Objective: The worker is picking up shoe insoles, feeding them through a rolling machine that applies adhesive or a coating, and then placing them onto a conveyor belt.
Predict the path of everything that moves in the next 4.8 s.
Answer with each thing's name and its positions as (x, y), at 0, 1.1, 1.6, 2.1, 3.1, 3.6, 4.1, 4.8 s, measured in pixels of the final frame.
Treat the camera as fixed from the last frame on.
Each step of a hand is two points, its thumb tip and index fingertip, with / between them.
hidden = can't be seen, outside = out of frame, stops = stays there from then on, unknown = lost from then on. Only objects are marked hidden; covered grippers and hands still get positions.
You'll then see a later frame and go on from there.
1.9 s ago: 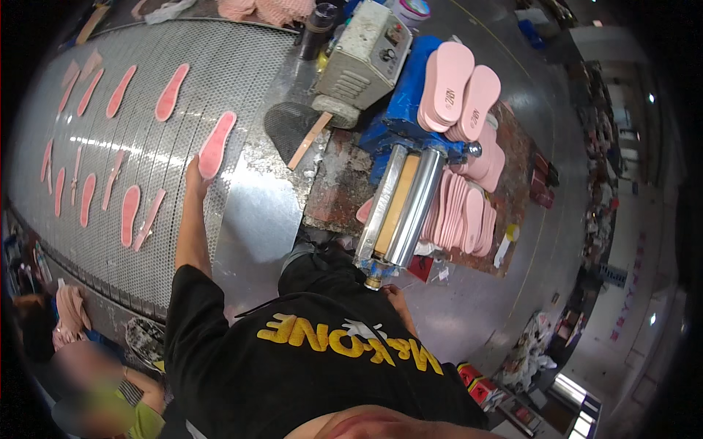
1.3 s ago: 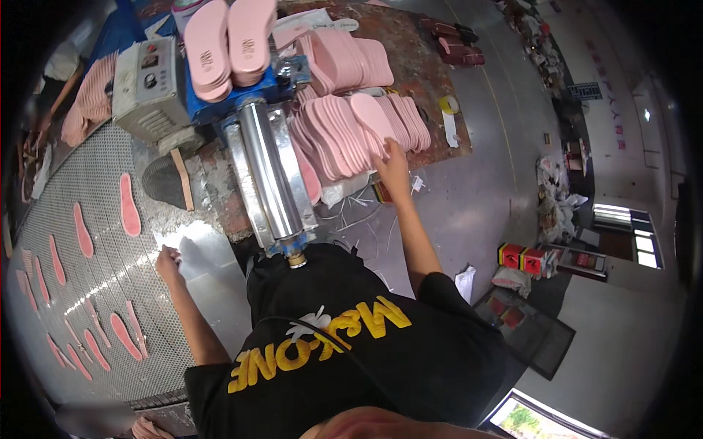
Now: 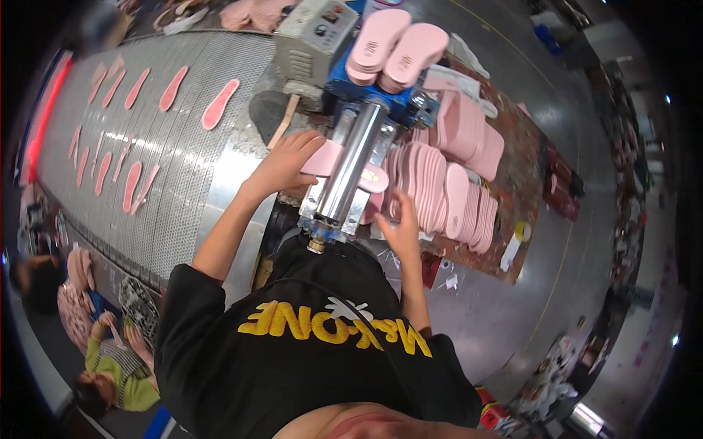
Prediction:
pink insole: (343, 167) (160, 207) (152, 186) stops
pink insole: (414, 54) (414, 54) (414, 54) (414, 54) (417, 51) (431, 51) (404, 206) (292, 158)
left hand: (312, 178)/(323, 140) (178, 214)/(183, 211) (257, 216)/(255, 213) (280, 235)/(280, 233) (272, 204)/(275, 201) (278, 208)/(275, 206) (286, 184)/(292, 169) (260, 174)/(274, 145)
right hand: (379, 215)/(393, 194) (384, 263)/(379, 260) (383, 266)/(379, 262) (379, 265)/(378, 267) (393, 71)/(416, 61) (424, 88)/(439, 77) (451, 221)/(450, 211) (364, 257)/(361, 259)

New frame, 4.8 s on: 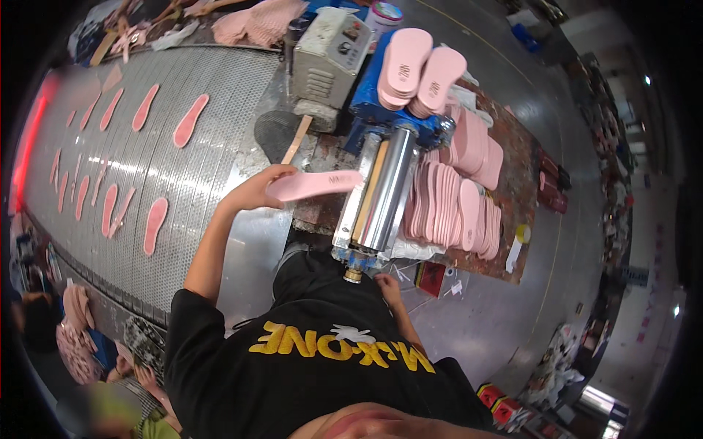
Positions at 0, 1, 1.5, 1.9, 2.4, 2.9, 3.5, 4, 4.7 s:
pink insole: (314, 184) (190, 199) (201, 203) (193, 204) (195, 176) (218, 129) (204, 114) stops
pink insole: (469, 213) (469, 213) (469, 213) (469, 213) (469, 213) (469, 213) (469, 213) (467, 206) (406, 200)
left hand: (280, 203)/(294, 172) (206, 218)/(185, 222) (197, 232)/(178, 221) (187, 228)/(188, 234) (184, 198)/(185, 202) (210, 151)/(209, 155) (227, 158)/(227, 154) (270, 221)/(271, 221) (355, 205)/(372, 170)
right hand: (380, 275)/(377, 277) (386, 304)/(382, 304) (379, 308)/(377, 305) (379, 307)/(377, 302) (378, 309)/(376, 305) (374, 314)/(373, 311) (440, 251)/(445, 247) (457, 225)/(469, 226) (428, 224)/(439, 202)

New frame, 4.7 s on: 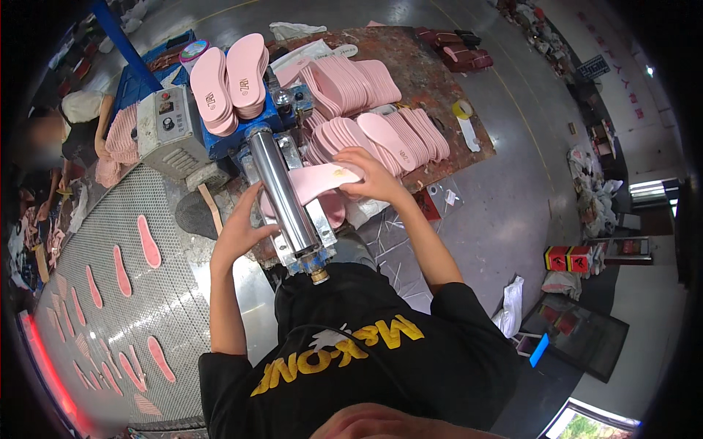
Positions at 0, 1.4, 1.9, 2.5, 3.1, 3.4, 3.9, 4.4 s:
pink insole: (313, 181) (167, 358) stops
pink insole: (209, 85) (209, 85) (209, 85) (205, 83) (288, 94) (337, 170) (252, 209) (210, 284)
left hand: (272, 225)/(261, 187) (199, 355)/(199, 349) (251, 283)/(249, 281) (263, 280)/(259, 281) (256, 283)/(255, 283) (246, 252)/(238, 232) (237, 236)/(227, 202) (203, 301)/(213, 289)
right hand: (347, 184)/(341, 158) (377, 253)/(376, 254) (225, 120)/(228, 97) (218, 115)/(222, 88) (346, 94)/(339, 89) (379, 154)/(376, 158) (347, 214)/(346, 217) (381, 263)/(380, 263)

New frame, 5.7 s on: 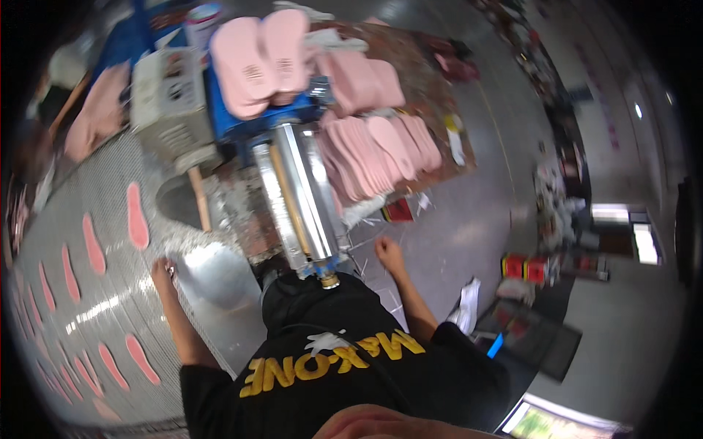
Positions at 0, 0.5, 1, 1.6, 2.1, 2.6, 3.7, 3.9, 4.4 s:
pink insole: (390, 145) (391, 141) (397, 169) (290, 203) (210, 278) (161, 345) (153, 361) stops
pink insole: hidden hidden hidden (382, 142) (388, 142) (388, 140) (376, 168) (337, 200) (254, 230)
left hand: (164, 256)/(168, 254) (237, 271)/(238, 273) (239, 234)/(237, 225) (260, 235)/(255, 190) (227, 281)/(209, 258) (170, 344)/(166, 334) (246, 263)/(245, 258) (270, 223)/(257, 201) (239, 249)/(225, 213)
right hand: (380, 242)/(381, 244) (400, 169)/(410, 163) (412, 188)/(418, 163) (377, 169)/(389, 146) (388, 162)/(392, 153) (392, 164)/(394, 155) (402, 180)/(403, 153) (367, 204)/(361, 180) (356, 259)/(355, 254)

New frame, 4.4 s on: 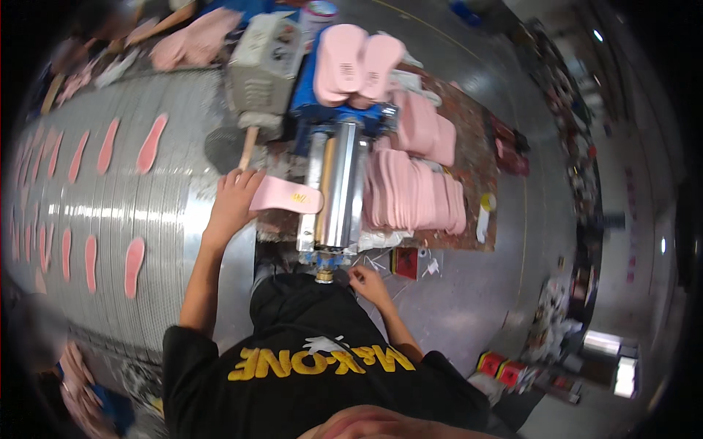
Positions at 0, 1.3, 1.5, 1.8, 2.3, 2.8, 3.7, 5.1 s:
pink insole: (283, 195) (170, 270) (172, 277) (178, 267) (178, 268) (166, 278) stops
pink insole: (345, 58) (345, 58) (345, 58) (351, 52) (370, 77) (365, 203) (190, 213) hidden
left hand: (258, 211)/(264, 172) (164, 267)/(153, 264) (170, 267)/(162, 265) (177, 272)/(168, 271) (177, 272)/(167, 272) (278, 212)/(275, 174) (184, 232)/(195, 225) (222, 217)/(220, 222)
right hand: (353, 278)/(353, 274) (385, 286)/(376, 280) (400, 174)/(397, 158) (346, 79)/(366, 56) (424, 102)/(423, 92) (408, 213)/(405, 213) (353, 278)/(353, 282) (364, 295)/(366, 300)

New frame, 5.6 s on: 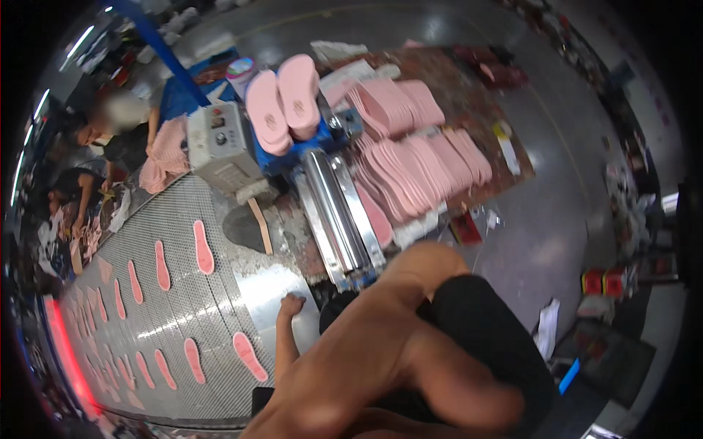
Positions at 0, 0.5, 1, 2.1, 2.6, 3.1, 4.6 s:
left hand: (308, 299)/(304, 298) (314, 293)/(303, 295) (313, 293)/(299, 295) (320, 298)/(311, 295) (327, 291)/(308, 288) (328, 294)/(306, 291) (336, 292)/(323, 287)
right hand: (476, 321)/(230, 316) (512, 157)/(255, 167) (452, 72)/(284, 89) (142, 104)/(117, 176) (59, 262)/(72, 311) (158, 318)/(168, 371) (334, 234)/(338, 272)

